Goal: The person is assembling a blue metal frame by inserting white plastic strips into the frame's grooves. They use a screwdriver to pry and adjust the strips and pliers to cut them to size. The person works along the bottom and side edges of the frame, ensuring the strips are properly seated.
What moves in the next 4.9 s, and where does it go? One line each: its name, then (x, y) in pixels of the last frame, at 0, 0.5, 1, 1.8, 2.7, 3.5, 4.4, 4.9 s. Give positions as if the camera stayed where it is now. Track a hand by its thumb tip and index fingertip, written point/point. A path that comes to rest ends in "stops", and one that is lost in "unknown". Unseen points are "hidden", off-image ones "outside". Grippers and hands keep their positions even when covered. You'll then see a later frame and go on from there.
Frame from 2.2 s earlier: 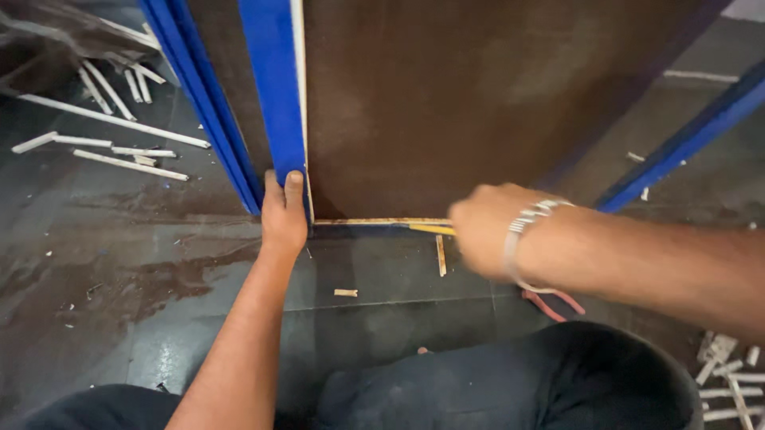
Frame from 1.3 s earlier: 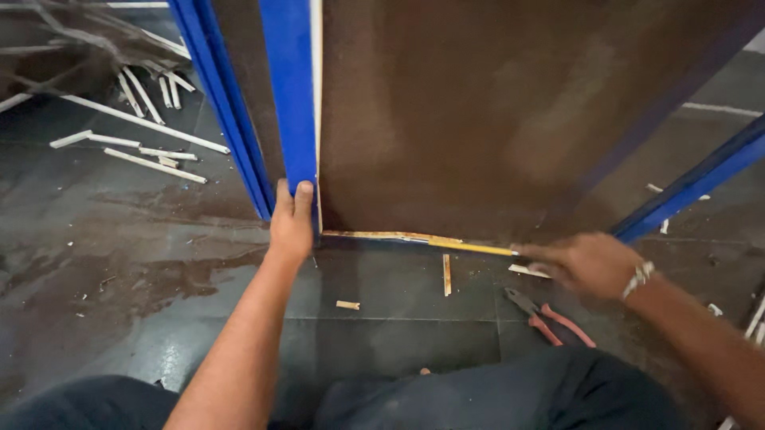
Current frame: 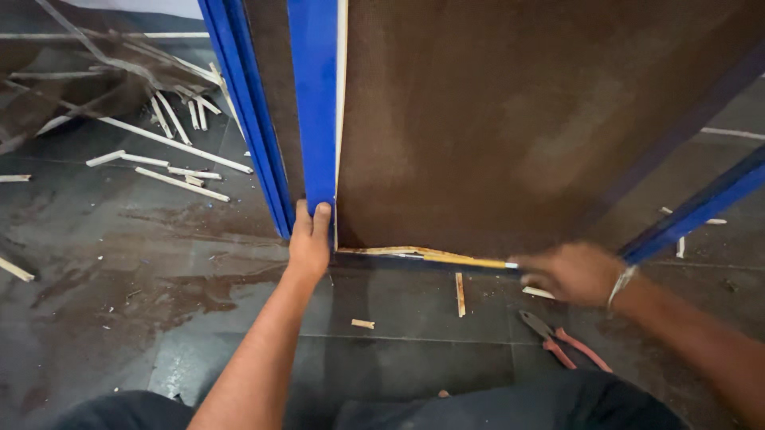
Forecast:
yellow screwdriver with green handle: (480, 262) (457, 260) (446, 263) (457, 269) (450, 311) stops
blue frame with mesh screen: (514, 125) (503, 128) (499, 130) (528, 131) (530, 130) (538, 147) (528, 164) (524, 165)
short curved stained white strip: (412, 251) (412, 251) (412, 251) (412, 251) (420, 249) (532, 264) (514, 276) (515, 269)
left hand: (323, 205)/(321, 208) (320, 207)/(316, 209) (321, 208)/(315, 206) (338, 208)/(333, 205) (336, 209)/(325, 201) (351, 213)/(330, 202) (340, 215)/(318, 205) (339, 217)/(317, 205)
right hand: (519, 292)/(504, 267) (496, 280)/(478, 260) (492, 279)/(465, 250) (500, 286)/(494, 268) (450, 271)/(468, 256) (556, 232)/(561, 241) (528, 277)/(551, 260) (508, 279)/(518, 270)

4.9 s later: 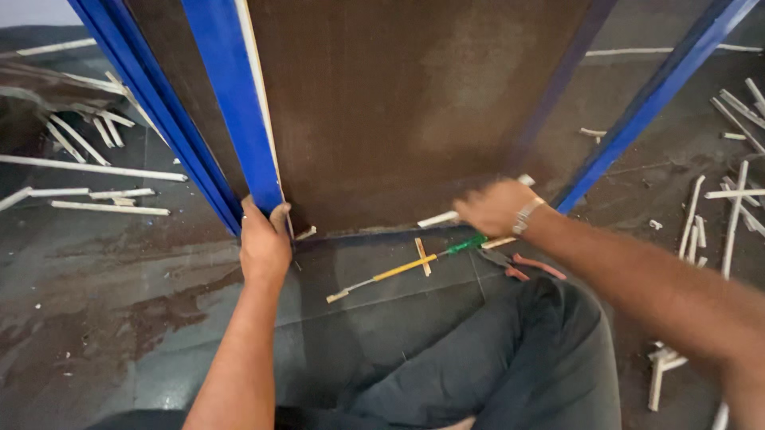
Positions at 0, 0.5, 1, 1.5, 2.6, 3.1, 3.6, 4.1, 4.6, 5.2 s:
red-handled pliers: (518, 265) (518, 265) (518, 265) (518, 265) (518, 265) (518, 265) (518, 265) (518, 265) (541, 232) (511, 185)
blue frame with mesh screen: (448, 113) (456, 101) (444, 107) (451, 108) (372, 70) (173, 94) (161, 88) (276, 120) stops
short curved stained white strip: (460, 213) (470, 247) (506, 241) stops
short straight white strip: hidden hidden (550, 270) (550, 270) (550, 270) (550, 270) (550, 270) (556, 246) (561, 224) (446, 228)
small white strip fragment: (306, 233) (306, 233) (331, 232) (354, 231) (396, 246) stops
left hand: (284, 203)/(259, 197) (291, 206)/(267, 200) (294, 208)/(270, 199) (297, 209)/(273, 201) (199, 180)/(151, 178) (303, 218)/(305, 216) (318, 215)/(316, 223) (345, 250)/(324, 231) (378, 270)/(366, 245) (406, 281)/(395, 250)
right hand: (457, 224)/(465, 213) (459, 241)/(469, 221) (311, 226)/(324, 233) (357, 225)/(362, 235) (500, 336)/(481, 277) (172, 428)/(102, 316) (283, 22)/outside (536, 270)/(524, 250) (540, 244)/(547, 227) (511, 195)/(490, 187)

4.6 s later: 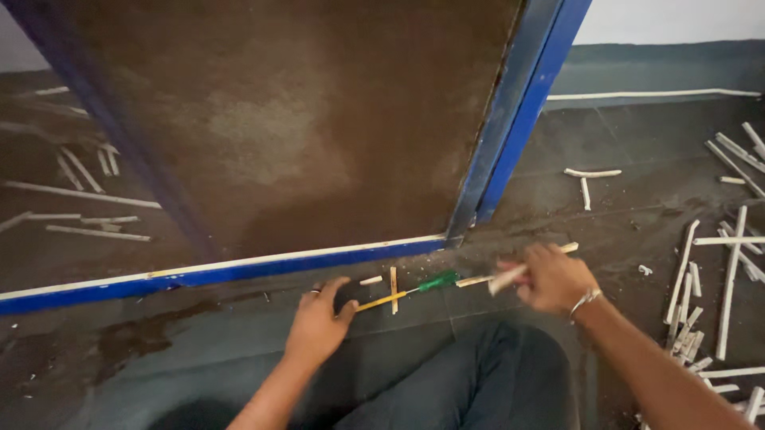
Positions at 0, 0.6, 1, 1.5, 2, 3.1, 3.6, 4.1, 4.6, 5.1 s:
yellow screwdriver with green handle: (388, 299) (388, 299) (401, 304) (218, 322) (423, 301) (383, 198) (403, 184) (451, 175) (445, 170) (441, 185)
red-handled pliers: (516, 272) (474, 225) (548, 219) (505, 218) (524, 214) (489, 216) (491, 216) (483, 135) (479, 137) hidden
short straight white strip: (532, 265) (399, 266) (583, 332) stops
left hand: (353, 304)/(344, 278) (383, 316)/(374, 284) (446, 287)/(447, 279) (219, 313)/(214, 328) (473, 291)/(473, 284) (389, 151)/(375, 178) (420, 141)/(407, 171) (483, 148)/(476, 153) (472, 150)/(467, 155) (452, 195)/(438, 201)
right hand: (520, 284)/(529, 267) (482, 234)/(463, 225) (513, 239)/(543, 209) (480, 225)/(483, 212) (503, 229)/(514, 216) (466, 227)/(478, 223) (469, 228)/(478, 224) (525, 137)/(526, 117) (503, 148)/(504, 131) (511, 275)/(513, 260)

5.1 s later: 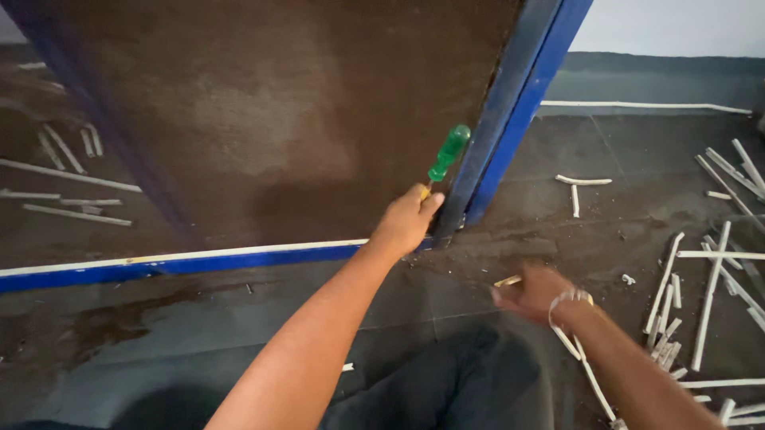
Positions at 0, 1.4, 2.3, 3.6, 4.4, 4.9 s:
yellow screwdriver with green handle: (430, 185) (429, 311) (475, 251) (470, 246) (426, 267) (427, 252)
blue frame with mesh screen: (245, 129) (245, 129) (263, 142) (264, 147) (241, 145) (261, 145)
left hand: (441, 195)/(427, 201) (366, 262)/(365, 226) (366, 260)/(370, 229) (362, 260)/(366, 233) (374, 243)/(366, 235) (377, 251)/(370, 241)
right hand: (495, 279)/(499, 264) (492, 329)/(482, 313) (542, 269)/(525, 245) (520, 260)/(521, 245) (470, 279)/(458, 264) (473, 241)/(447, 223)

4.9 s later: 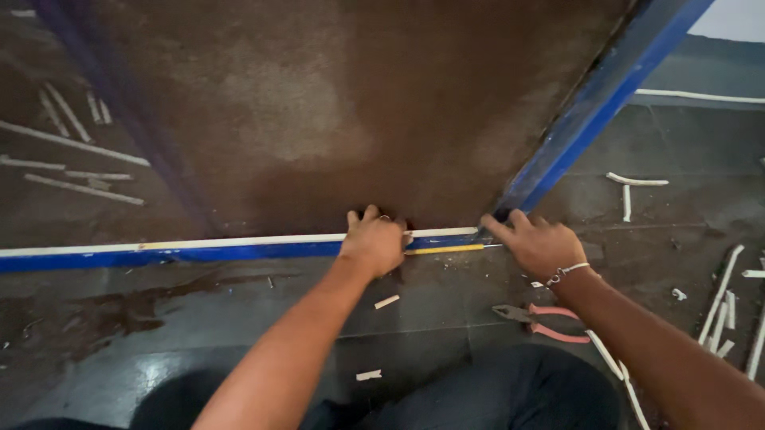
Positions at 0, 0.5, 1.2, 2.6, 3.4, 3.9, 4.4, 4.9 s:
yellow screwdriver with green handle: (460, 248) (465, 246) (541, 265) (404, 267) (403, 241) (392, 250) (353, 245) (352, 254)
blue frame with mesh screen: (287, 119) (257, 126) (282, 133) (292, 157) (310, 141) (321, 128) (312, 128) (318, 126)
long white plastic strip: (155, 246) (137, 247) (263, 284) (263, 238) stops
left hand: (407, 244)/(399, 232) (393, 223)/(382, 213) (320, 262)/(326, 250) outside (39, 288)/outside (48, 285)/(2, 257) (48, 286)/outside (56, 288)/(8, 253)
right hand: (513, 240)/(485, 218) (529, 252)/(502, 215) (592, 290)/(591, 265) (461, 279)/(438, 256) (446, 256)/(431, 231) (431, 258)/(418, 240) (387, 255)/(378, 233) (406, 266)/(374, 241)

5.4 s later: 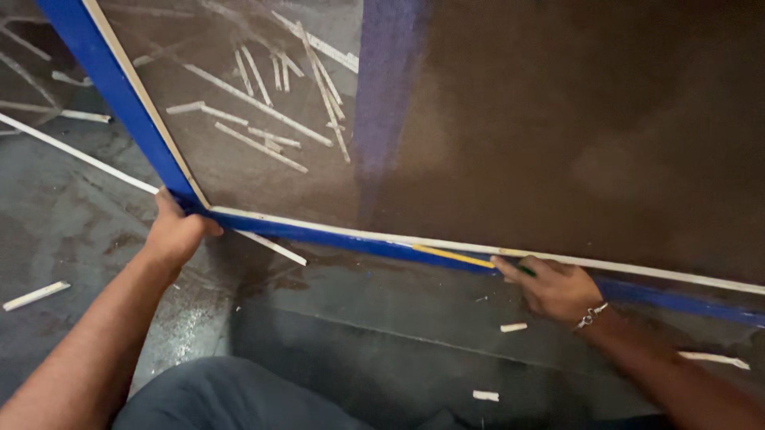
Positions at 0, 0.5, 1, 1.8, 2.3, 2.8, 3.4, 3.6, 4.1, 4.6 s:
yellow screwdriver with green handle: (464, 258) (416, 235) (382, 235) (362, 220) (369, 216) (470, 320) stops
blue frame with mesh screen: (460, 131) (461, 123) (459, 124) (453, 116) (504, 101) (536, 58) (537, 74) (547, 80) (533, 83) (513, 93)
long white plastic strip: (502, 252) (502, 252) (502, 252) (502, 252) (502, 252) (502, 252) (597, 188) (538, 260) (360, 71) outside
left hand: (214, 227)/(181, 187) (230, 226)/(204, 186) (239, 227)/(203, 184) (243, 224)/(199, 179) (272, 215)/(236, 199) (352, 272)/(338, 208) (346, 292)/(351, 213) (346, 290)/(353, 212) (344, 289)/(351, 211) (357, 258)/(350, 212)
right hand: (526, 286)/(498, 255) (469, 266)/(450, 242) (445, 256)/(420, 229) (430, 238)/(404, 216) (441, 217)/(434, 206) (601, 96)/(555, 113) (604, 169)/(575, 180) (561, 230)/(545, 234) (312, 103)/(338, 95) (200, 214)/(205, 209)

